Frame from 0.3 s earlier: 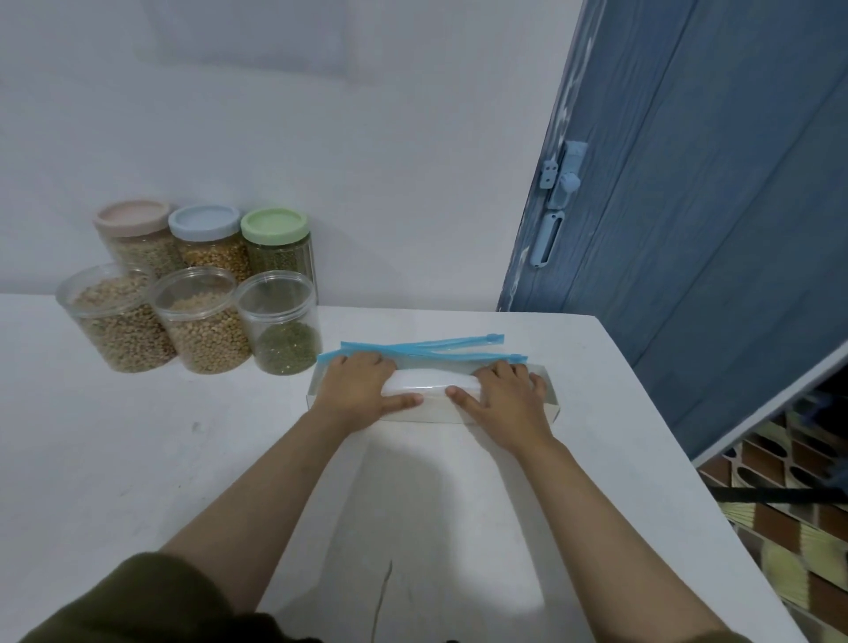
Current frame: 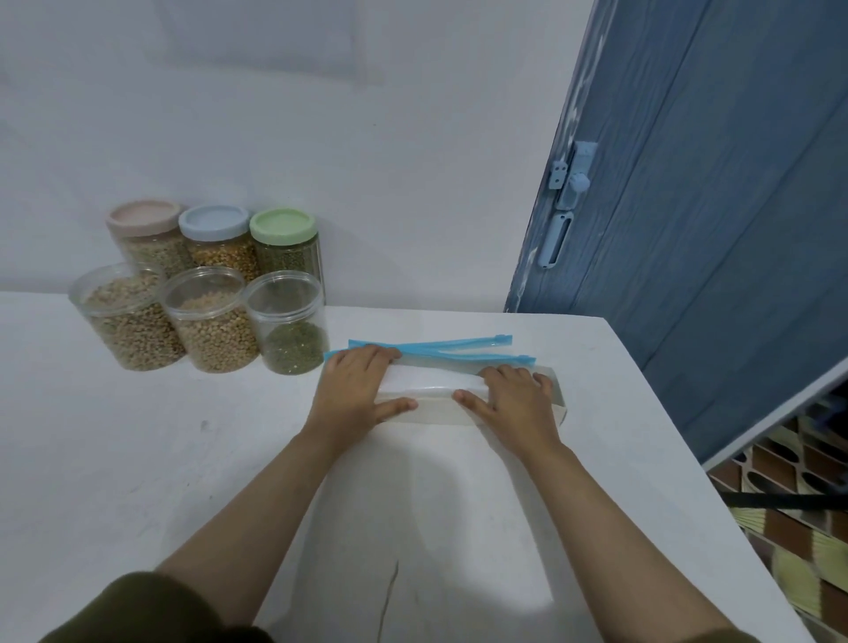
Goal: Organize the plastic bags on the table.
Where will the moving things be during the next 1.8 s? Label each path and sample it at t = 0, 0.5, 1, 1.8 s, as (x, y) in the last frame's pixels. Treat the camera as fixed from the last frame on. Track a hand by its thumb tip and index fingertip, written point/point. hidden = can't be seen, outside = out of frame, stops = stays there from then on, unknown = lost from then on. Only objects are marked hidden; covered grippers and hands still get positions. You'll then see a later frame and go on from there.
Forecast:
clear tray of plastic bags with blue zippers: (440, 387) (434, 350) (425, 323) (426, 312)
left hand: (419, 394)/(394, 359) (405, 364)/(397, 320) (386, 336)/(380, 296) (403, 318)/(387, 279)
right hand: (456, 385)/(479, 372) (450, 365)/(462, 327) (440, 336)/(455, 302) (426, 325)/(449, 284)

